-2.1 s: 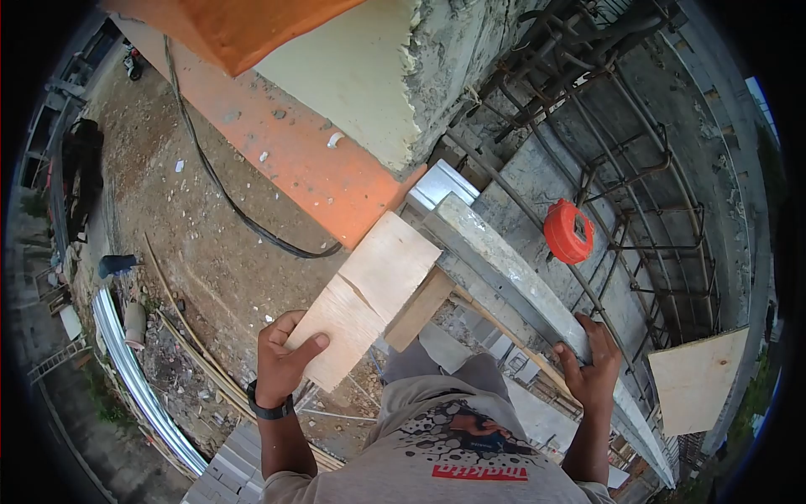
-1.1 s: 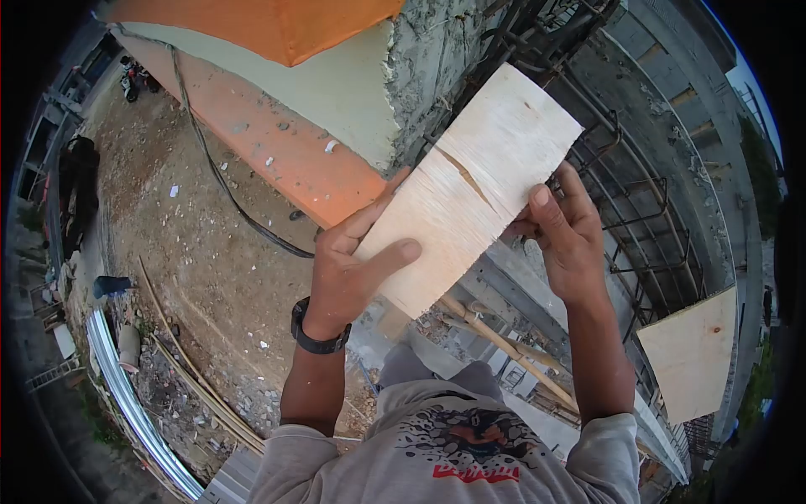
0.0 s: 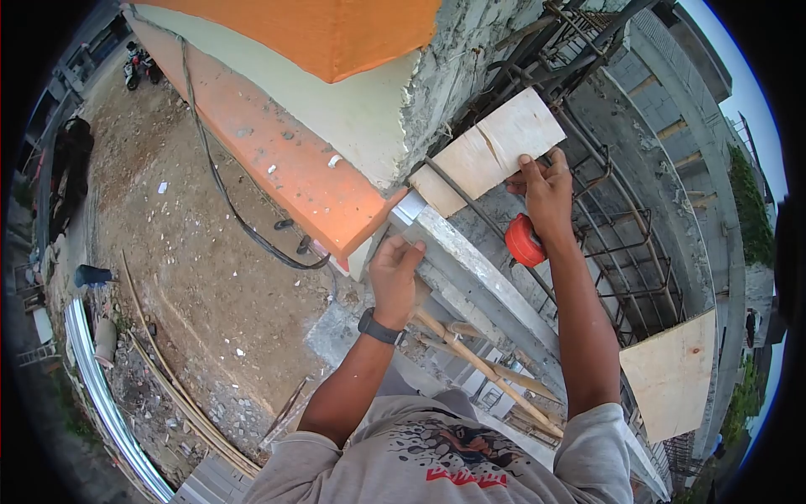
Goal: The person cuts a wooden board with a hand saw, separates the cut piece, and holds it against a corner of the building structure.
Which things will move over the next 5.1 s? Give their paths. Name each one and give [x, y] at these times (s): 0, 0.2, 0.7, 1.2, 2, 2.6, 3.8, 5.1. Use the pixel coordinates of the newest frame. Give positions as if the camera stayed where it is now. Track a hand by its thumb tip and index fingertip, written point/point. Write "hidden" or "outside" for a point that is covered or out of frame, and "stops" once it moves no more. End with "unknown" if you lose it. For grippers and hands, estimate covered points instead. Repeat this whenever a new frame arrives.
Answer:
small cracked plywood board: [489, 151] [492, 151] [508, 139] [478, 154] [488, 153] [484, 154] [485, 150] [497, 216]
left hand: [419, 245]/[416, 239] [419, 245]/[416, 238] [401, 235]/[395, 219] [405, 231]/[402, 221] [404, 234]/[404, 226] [411, 240]/[414, 232] [408, 235]/[402, 209] [415, 287]/[383, 229]
right hand: [524, 155]/[529, 149] [528, 155]/[533, 148] [558, 151]/[561, 137] [516, 157]/[517, 150] [525, 157]/[524, 157] [521, 157]/[521, 154] [517, 157]/[518, 151] [526, 224]/[522, 190]

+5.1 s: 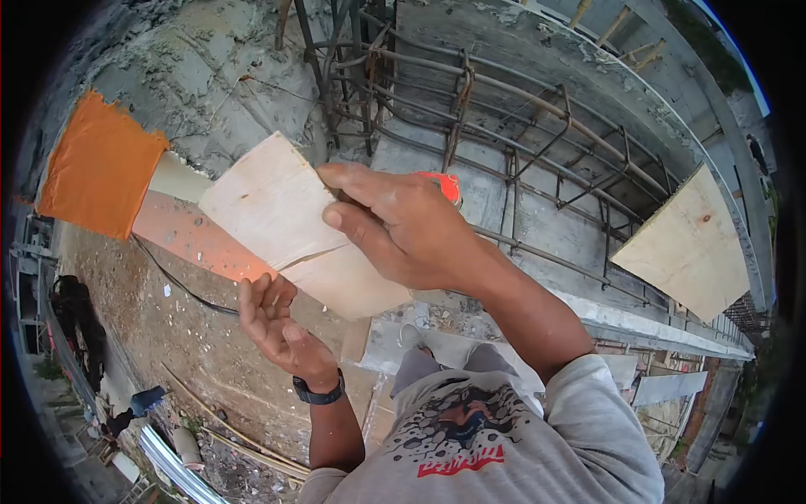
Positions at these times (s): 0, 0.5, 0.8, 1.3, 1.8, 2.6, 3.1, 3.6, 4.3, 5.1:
small cracked plywood board: [300, 229] [439, 341] [524, 346] [561, 376] [537, 371] [532, 399] [468, 294] [317, 168] [393, 86] [331, 138]
left hand: [290, 317]/[252, 280] [430, 343]/[415, 318] [522, 349]/[510, 329] [563, 375]/[549, 362] [536, 368]/[522, 355] [495, 405]/[517, 389] [340, 395]/[347, 321] [313, 257]/[305, 243] [312, 222]/[326, 210] [296, 241]/[296, 228]
right hand: [335, 218]/[322, 183] [675, 293]/[674, 280] [712, 318]/[709, 319] [685, 305]/[687, 311] [705, 320]/[705, 317] [598, 390]/[586, 365] [560, 247]/[542, 215] [362, 96]/[350, 94] [461, 59]/[444, 62] [367, 99]/[361, 65]

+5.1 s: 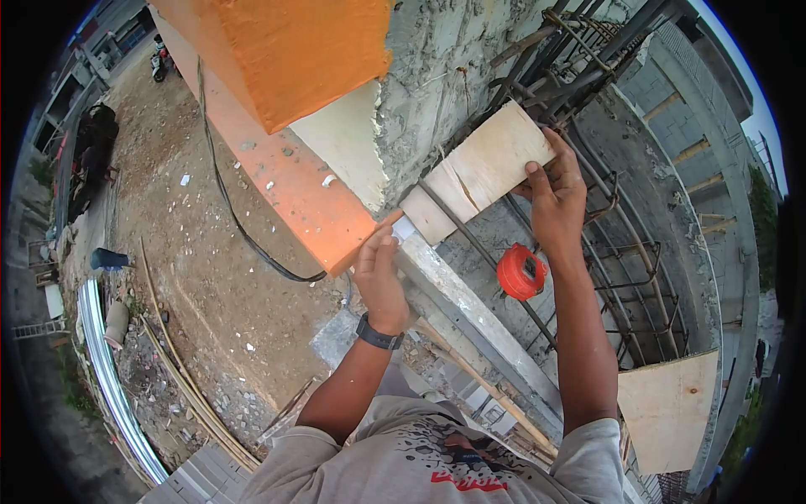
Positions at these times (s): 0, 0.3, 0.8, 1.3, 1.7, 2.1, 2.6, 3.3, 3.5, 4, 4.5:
small cracked plywood board: [479, 173] [479, 171] [481, 172] [551, 164] [517, 325] [487, 357] [523, 427] [392, 404] [389, 392] [393, 389] [389, 385]
hand saw with wooden handle: [606, 410] [606, 410] [606, 410] [606, 410] [606, 410] [606, 410] [597, 399] [487, 395] [422, 389] [413, 375] [413, 377]
left hand: [384, 237]/[388, 225] [389, 243]/[397, 229] [394, 245]/[410, 231] [391, 234]/[402, 220] [407, 337]/[403, 294] [424, 390]/[427, 363] [479, 430]/[478, 406] [362, 368]/[346, 363] [351, 358]/[342, 356] [351, 351]/[341, 350] [351, 343]/[333, 345]
right hand: [531, 164]/[541, 131] [534, 165]/[543, 132] [536, 161]/[544, 131] [605, 163]/[623, 133] [586, 364]/[604, 335] [645, 434]/[641, 437] [633, 445]/[642, 435] [526, 487]/[548, 461] [467, 466]/[475, 445] [460, 444]/[470, 422] [465, 444]/[473, 424]

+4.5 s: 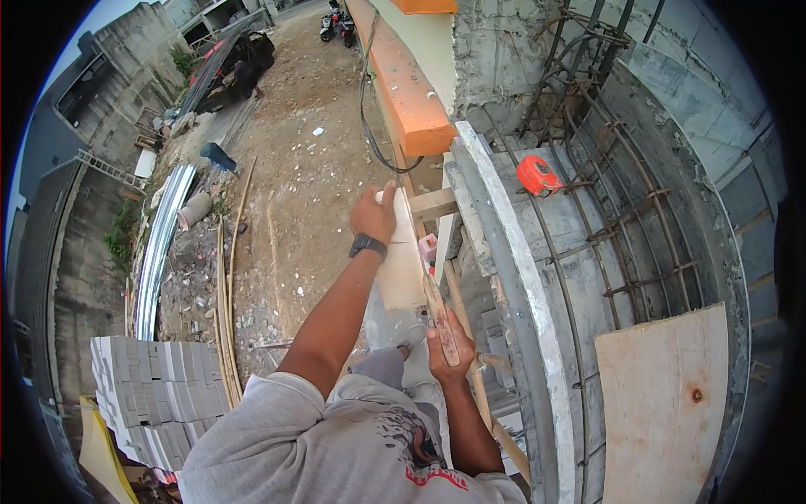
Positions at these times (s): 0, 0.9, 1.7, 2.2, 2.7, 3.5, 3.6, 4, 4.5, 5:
small cracked plywood board: [401, 252] [398, 246] [400, 223] [403, 221] [399, 223] [397, 239] [398, 245] [398, 236] [399, 247] [401, 244]
hand saw with wooden handle: [423, 267] [406, 218] [395, 210] [395, 203] [398, 203] [403, 220] [404, 207] [403, 200] [411, 212] [411, 224]
right hand: [430, 330]/[448, 307] [414, 280]/[431, 254] [408, 275]/[424, 248] [406, 272]/[423, 242] [409, 262]/[423, 234] [413, 280]/[429, 255] [411, 270]/[427, 245] [406, 261]/[423, 237] [414, 261]/[429, 237] [419, 279]/[436, 255]

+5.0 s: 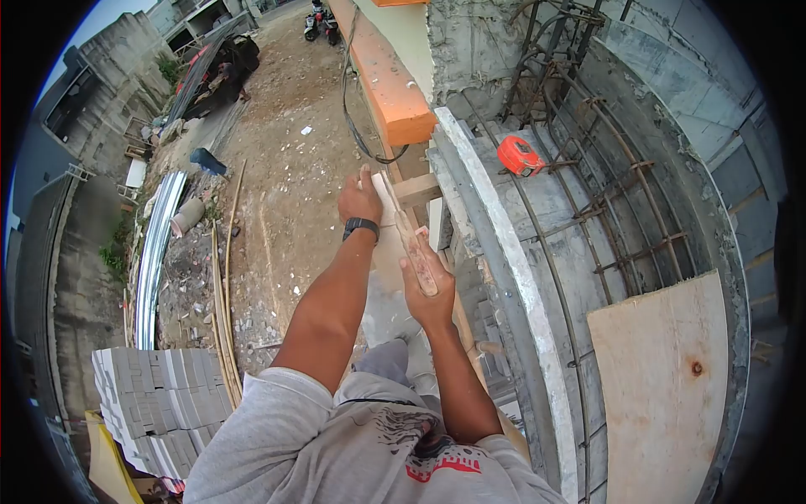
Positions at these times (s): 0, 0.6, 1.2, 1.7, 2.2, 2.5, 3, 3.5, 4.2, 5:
small cracked plywood board: [388, 232] [379, 216] [385, 207] [387, 207] [386, 208] [385, 207] [386, 209] stops
hand saw with wooden handle: [397, 212] [393, 198] [418, 249] [423, 254] [416, 247] [401, 200] [403, 212] [410, 225] [408, 227] [409, 220]
left hand: [366, 167]/[359, 181] [361, 150]/[346, 162] [375, 150]/[350, 171] [382, 152]/[355, 170] [372, 151]/[347, 170] [376, 146]/[351, 164] [378, 151]/[355, 169] stops
right hand: [404, 263]/[420, 238] [399, 247]/[416, 222] [430, 317]/[449, 289] [437, 316]/[453, 290] [424, 319]/[442, 291] [407, 245]/[421, 221] [406, 260]/[423, 236] [416, 284]/[433, 260] [415, 289]/[433, 264] [413, 281]/[432, 258]

